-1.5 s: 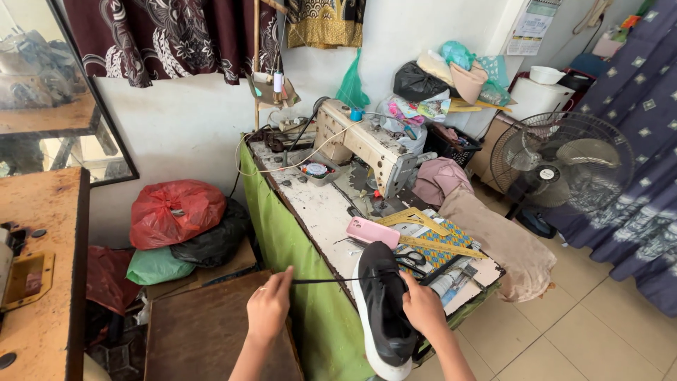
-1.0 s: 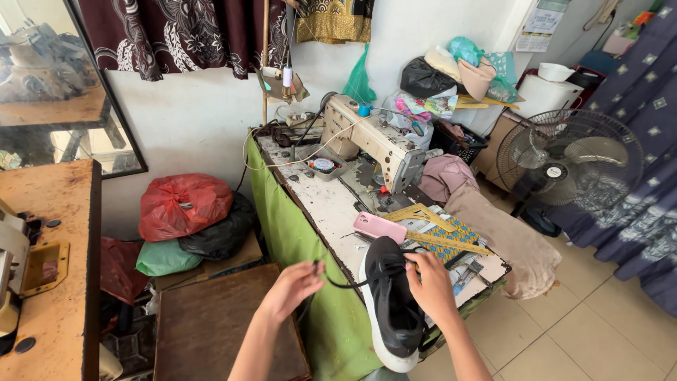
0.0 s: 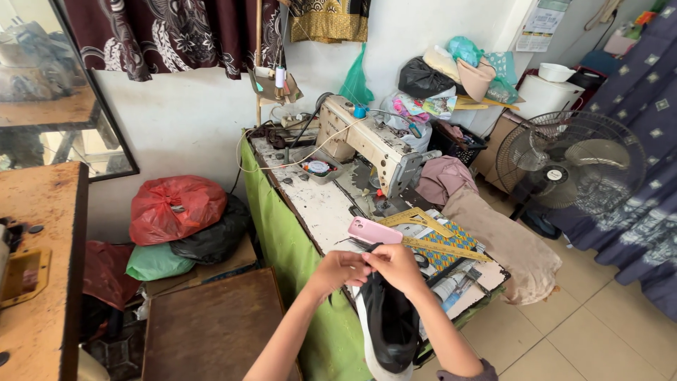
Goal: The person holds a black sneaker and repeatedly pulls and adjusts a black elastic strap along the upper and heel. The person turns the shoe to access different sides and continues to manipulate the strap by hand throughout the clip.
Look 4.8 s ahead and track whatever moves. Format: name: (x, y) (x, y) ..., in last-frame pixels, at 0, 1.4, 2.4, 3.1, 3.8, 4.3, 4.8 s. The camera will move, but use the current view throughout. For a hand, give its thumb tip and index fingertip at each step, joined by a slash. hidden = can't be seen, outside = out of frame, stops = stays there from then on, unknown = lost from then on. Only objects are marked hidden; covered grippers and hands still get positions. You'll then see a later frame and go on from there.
black shoelace: (363, 250) (378, 277) stops
left hand: (364, 270)/(368, 262) (372, 281)/(360, 284) (373, 286)/(368, 284) (376, 286)/(369, 289) stops
right hand: (365, 256)/(367, 263) (385, 294)/(383, 287) (386, 292)/(380, 286) (387, 293)/(380, 286) (381, 297)/(385, 295) stops

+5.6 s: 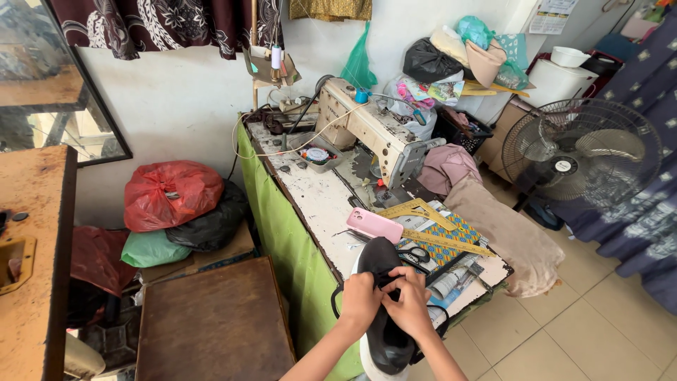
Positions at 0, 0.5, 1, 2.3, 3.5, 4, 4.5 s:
black shoelace: (382, 280) (377, 281) (377, 281) (379, 263) (377, 294) (380, 297) (382, 297)
left hand: (375, 290)/(370, 291) (375, 289)/(367, 288) (372, 287)/(356, 258) (359, 286)/(366, 283) (381, 324)/(383, 319) stops
right hand: (382, 298)/(384, 293) (389, 288)/(387, 284) (376, 283)/(377, 283) (393, 264)/(386, 265) (394, 300)/(389, 291) (400, 319)/(406, 307) (402, 308)/(406, 304)

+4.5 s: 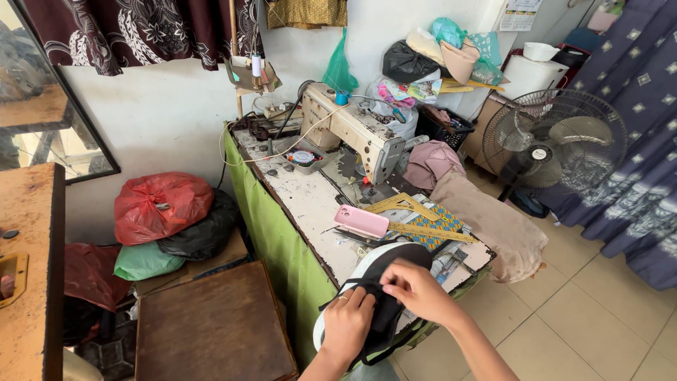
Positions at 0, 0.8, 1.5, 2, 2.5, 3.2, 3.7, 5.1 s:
black sneaker with white sole: (380, 297) (379, 295) (375, 290) (369, 287) (362, 288) (383, 306) stops
black shoelace: (367, 283) (364, 280) (362, 275) (355, 273) (347, 271) (375, 283) (377, 285) (359, 283)
left hand: (371, 308)/(370, 304) (367, 301)/(367, 295) (359, 291)/(362, 284) (353, 288)/(355, 283) (345, 281)/(346, 278) (369, 288)/(367, 286) (375, 292)/(369, 295) (361, 285)/(358, 279)
right hand: (386, 291)/(390, 287) (377, 286)/(377, 282) (366, 277)/(369, 274) (363, 276)/(363, 274) (357, 275)/(355, 273) (381, 288)/(383, 285) (380, 295)/(387, 295) (382, 295)/(387, 291)

